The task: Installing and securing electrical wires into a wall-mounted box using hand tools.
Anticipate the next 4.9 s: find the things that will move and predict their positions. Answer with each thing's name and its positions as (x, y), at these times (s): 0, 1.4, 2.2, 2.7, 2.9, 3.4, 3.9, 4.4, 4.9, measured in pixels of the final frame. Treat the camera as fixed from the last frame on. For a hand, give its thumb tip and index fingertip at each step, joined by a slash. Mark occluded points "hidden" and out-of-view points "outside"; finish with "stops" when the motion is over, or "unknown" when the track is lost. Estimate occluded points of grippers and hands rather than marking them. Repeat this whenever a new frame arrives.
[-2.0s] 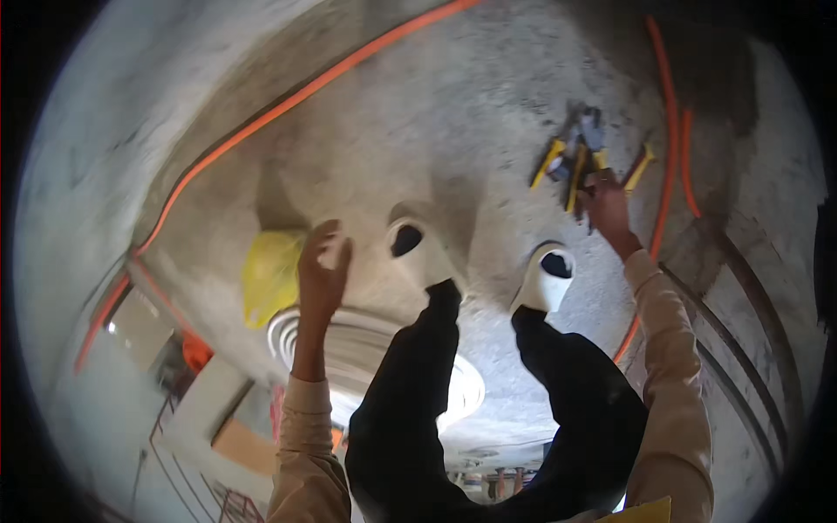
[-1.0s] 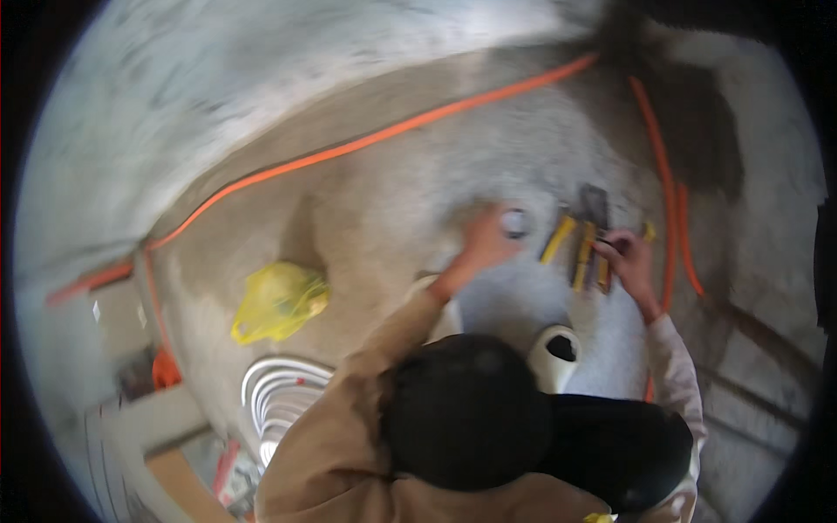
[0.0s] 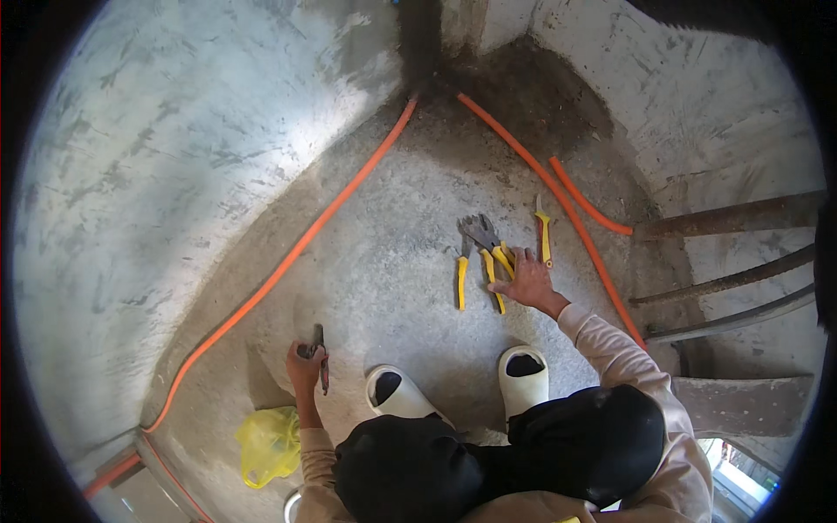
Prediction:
roll of black electrical tape: (305, 350) (285, 356) stops
large yellow-handled combination pliers: (494, 248) (342, 287) (331, 312) (322, 301) stops
yellow-handled cutting pliers: (471, 260) (331, 280) (319, 310) (311, 312) stops
yellow-handled cable knife: (544, 233) (549, 222) (465, 241) (490, 174) (516, 139) (594, 18) outside (603, 37) (611, 71)
left hand: (326, 353)/(313, 350) (354, 289)/(323, 286) (335, 314)/(297, 303) (341, 271)/(334, 240) (295, 220)/(286, 195) outside outside outside outside
right hand: (492, 291)/(514, 252) (543, 239)/(557, 220) (485, 249)/(480, 235) (509, 178)/(505, 165) (525, 140)/(530, 133) (570, 8)/(569, 20) outside (592, 28)/(588, 37) (611, 67)/(605, 77)

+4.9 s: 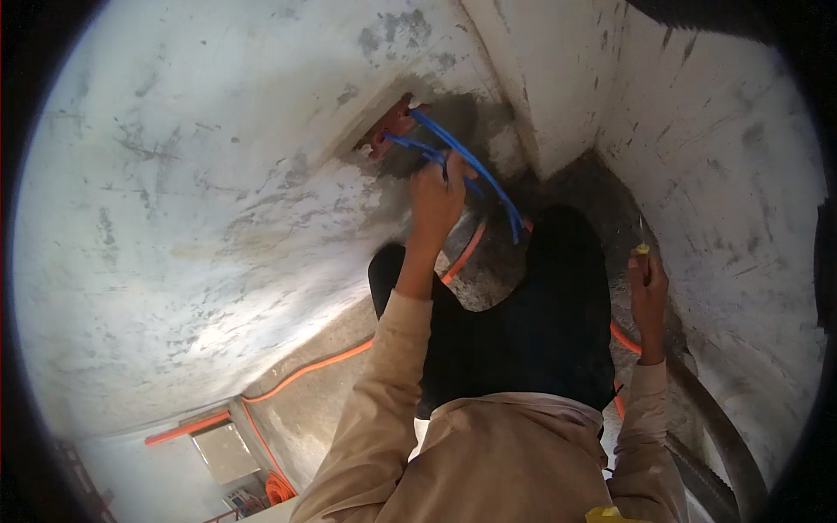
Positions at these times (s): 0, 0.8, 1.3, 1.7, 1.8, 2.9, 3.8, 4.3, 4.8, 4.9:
yellow-handled cable knife: (642, 250) (635, 314) (638, 253) hidden hidden hidden hidden hidden hidden hidden
blue wire pair with black tape: (438, 158) (384, 151) (393, 207) (393, 207) (393, 207) (393, 207) (396, 186) (419, 207) (444, 183) (446, 184)
blue wire pair: (476, 163) (476, 163) (484, 164) (447, 208) (450, 202) (449, 196) (471, 154) (481, 169) (482, 167) (493, 167)
left hand: (461, 155)/(460, 163) (423, 167)/(404, 152) (463, 129)/(486, 118) (461, 224)/(483, 216) (466, 236)/(485, 227) (474, 262)/(488, 247) (411, 200)/(401, 192) (423, 219)/(427, 200) (470, 222)/(477, 208) (477, 228)/(482, 217)
right hand: (634, 260)/(634, 257) (630, 313)/(634, 315) (624, 248)/(627, 252) (629, 279)/(632, 286) (630, 281)/(637, 284) (466, 194)/(469, 170) (486, 186)/(488, 166) (484, 198)/(472, 189) (484, 257)/(488, 248) (485, 252)/(489, 247)

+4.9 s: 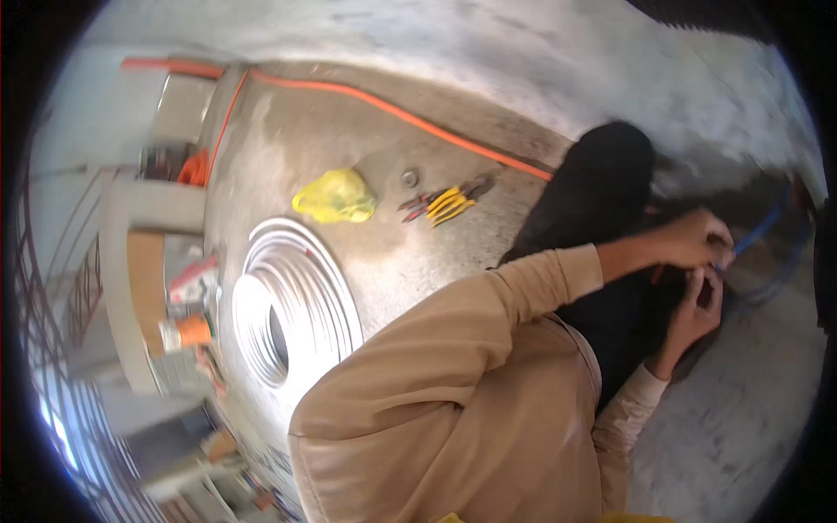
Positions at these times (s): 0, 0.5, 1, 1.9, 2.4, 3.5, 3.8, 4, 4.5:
large yellow-handled combination pliers: (462, 197) (462, 197) (451, 204) (669, 292) (677, 294) (726, 286) (727, 286) (722, 283) (686, 226)
blue wire pair with black tape: (758, 231) (740, 202) (740, 202) (740, 202) (759, 208) (781, 249) (786, 265) (783, 264) (754, 212)
left hand: (724, 260)/(725, 255) (484, 162)/(472, 148) (451, 212)/(443, 189) (668, 267)/(699, 272) (725, 252)/(729, 263) (768, 275)/(765, 274) (758, 307)/(771, 286) (750, 307)/(768, 282) (734, 258)/(748, 226)
right hand: (702, 270)/(700, 267) (684, 275)/(681, 273) (598, 251)/(601, 251) (640, 300)/(644, 293) (643, 296)/(660, 283) (685, 286)/(727, 287) (698, 281)/(731, 297) (700, 271)/(724, 283) (665, 213)/(673, 215)

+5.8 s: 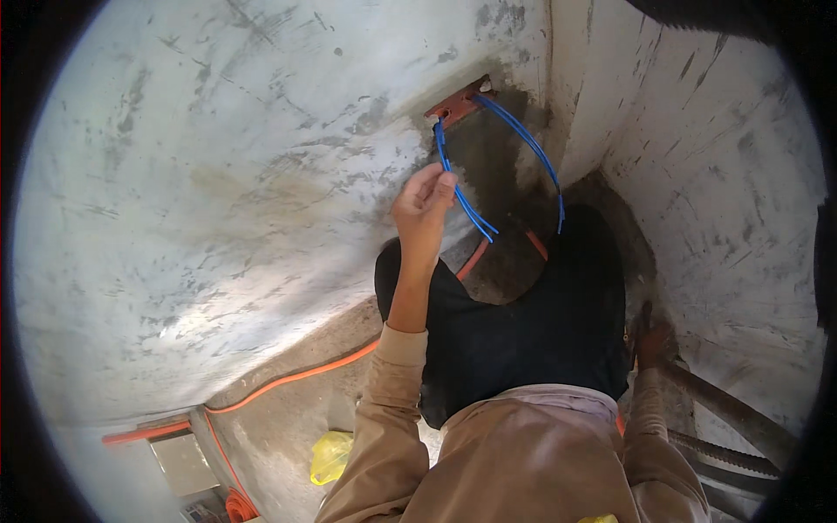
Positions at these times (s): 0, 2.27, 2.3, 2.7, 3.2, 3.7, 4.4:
large yellow-handled combination pliers: (643, 327) hidden hidden hidden hidden hidden (649, 363)
blue wire pair with black tape: (454, 183) (480, 132) (482, 132) (472, 132) (481, 145) (467, 128) (465, 125)
blue wire pair: (534, 146) (512, 128) (514, 128) (505, 126) (510, 155) (495, 125) (496, 132)
left hand: (446, 178)/(443, 168) (477, 136)/(484, 129) (479, 138)/(486, 132) (462, 126)/(478, 120) (470, 136)/(483, 128) (475, 136)/(476, 122) (483, 133)/(480, 108)
right hand: (641, 321)/(654, 319) (518, 159)/(508, 146) (518, 159)/(509, 146) (503, 161)/(492, 155) (506, 137)/(494, 129) (494, 143)/(484, 130) (497, 157)/(491, 136)

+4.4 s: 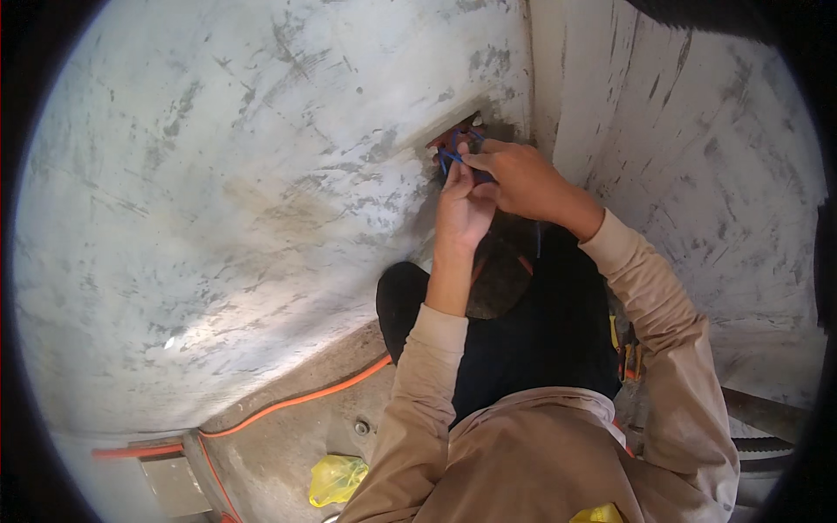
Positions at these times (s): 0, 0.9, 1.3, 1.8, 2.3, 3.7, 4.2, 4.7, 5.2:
blue wire pair with black tape: (451, 158) (452, 153) (448, 159) (450, 153) (443, 156) (453, 150) (446, 149) (443, 149) (427, 166)
blue wire pair: (479, 163) (492, 162) (508, 177) (500, 161) (493, 165) (495, 184) (503, 182) (504, 171) (502, 183)
left hand: (467, 164)/(464, 143) (451, 157)/(458, 148) (439, 156)/(455, 142) (458, 149)/(456, 137) (452, 153)/(450, 142) (458, 153)/(457, 137) (439, 143)/(452, 138) (453, 142)/(457, 129) (473, 175)/(439, 132)
right hand: (480, 185)/(474, 167) (487, 173)/(474, 163) (468, 161)/(460, 156) (495, 168)/(481, 151) (486, 178)/(478, 163) (477, 149)/(480, 144) (478, 143)/(476, 135) (488, 128)/(479, 119) (476, 128)/(471, 119)

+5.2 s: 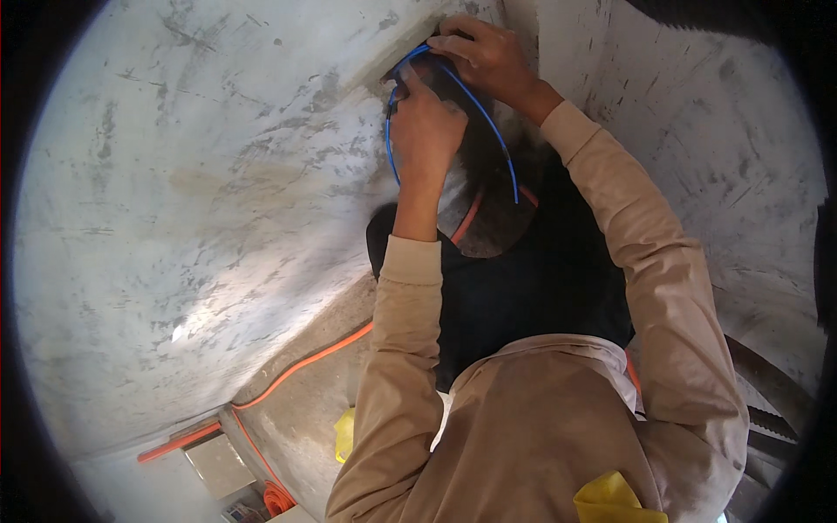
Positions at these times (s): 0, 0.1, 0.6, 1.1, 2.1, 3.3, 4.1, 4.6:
blue wire pair with black tape: (392, 102) (397, 100) (412, 70) (421, 75) (426, 114) (425, 90) (422, 81) (421, 83)
blue wire pair: (480, 110) (486, 109) (471, 122) (452, 77) (485, 81) (457, 77) stops
left hand: (448, 105)/(402, 64) (451, 108)/(400, 68) (442, 94)/(416, 70) (420, 77)/(420, 70) (409, 71)/(421, 74) (421, 81)/(427, 71) (426, 79)/(434, 67) (429, 83)/(436, 66)
right hand: (441, 53)/(432, 44) (444, 51)/(433, 43) (445, 55)/(443, 45) (457, 82)/(450, 69) (445, 131)/(430, 137) (476, 103)/(468, 91) (466, 89)/(460, 81) (455, 88)/(453, 83)

